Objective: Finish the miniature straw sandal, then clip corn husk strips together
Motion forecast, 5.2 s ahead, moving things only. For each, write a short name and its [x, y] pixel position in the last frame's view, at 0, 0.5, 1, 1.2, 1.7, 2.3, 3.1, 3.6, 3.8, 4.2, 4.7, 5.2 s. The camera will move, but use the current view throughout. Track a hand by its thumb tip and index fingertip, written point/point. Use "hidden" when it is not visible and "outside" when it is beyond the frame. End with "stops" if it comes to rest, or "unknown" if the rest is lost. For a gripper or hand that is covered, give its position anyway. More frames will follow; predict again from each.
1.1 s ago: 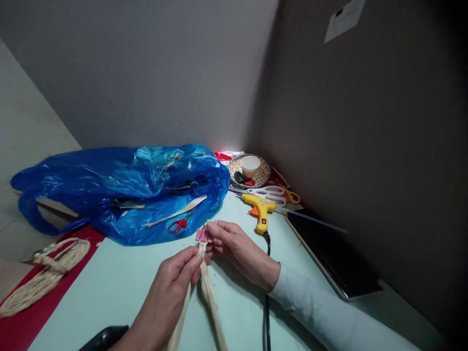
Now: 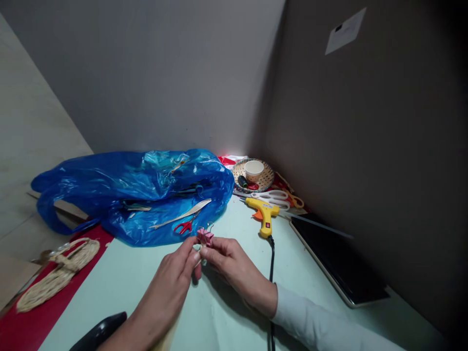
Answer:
bunch of corn husk strips: [199, 253] [194, 269] [203, 260] [207, 259] [191, 274] [189, 277] [188, 277] [201, 262] [201, 266] [198, 262] [200, 267] [211, 272]
pink binder clip: [205, 236] [210, 230] [211, 228] [208, 226] [193, 241] [192, 243] [198, 249] [200, 235] [202, 236] [198, 233] [204, 232] [211, 239]
left hand: [202, 247]/[207, 248] [198, 245]/[197, 261] [207, 293]/[221, 267] [210, 254]/[209, 267] [196, 241]/[195, 254] [196, 238]/[197, 255] [198, 241]/[197, 260] [207, 252]/[199, 262] [206, 250]/[197, 266] [204, 249]/[204, 261] [208, 250]/[207, 258] [214, 265]/[206, 292]
right hand: [198, 248]/[201, 266] [206, 243]/[209, 264] [207, 236]/[211, 256] [207, 238]/[213, 257] [192, 265]/[193, 283] [190, 269]/[194, 284] [191, 283]/[193, 293] [202, 258]/[202, 268] [205, 257]/[206, 268] [203, 285]/[197, 285] [206, 241]/[213, 240] [208, 238]/[214, 253]

